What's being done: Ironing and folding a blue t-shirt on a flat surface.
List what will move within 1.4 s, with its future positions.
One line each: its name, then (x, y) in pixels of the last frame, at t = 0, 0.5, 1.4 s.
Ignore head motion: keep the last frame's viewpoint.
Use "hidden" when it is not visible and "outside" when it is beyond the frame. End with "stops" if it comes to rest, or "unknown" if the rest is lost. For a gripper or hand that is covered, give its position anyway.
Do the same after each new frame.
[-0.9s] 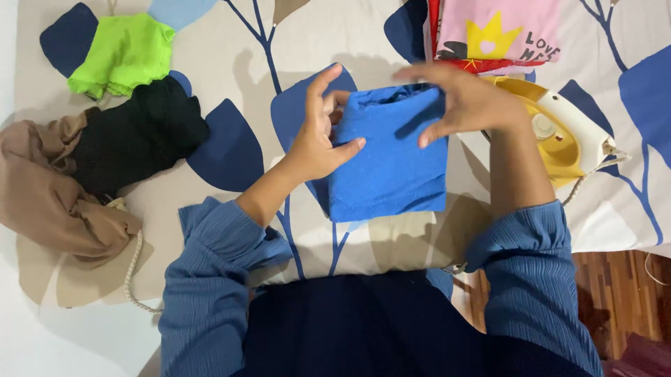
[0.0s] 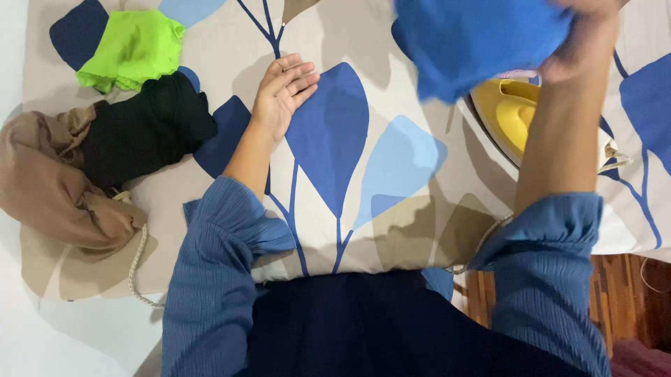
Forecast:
folded blue t-shirt: (480, 37) (487, 27) (500, 10)

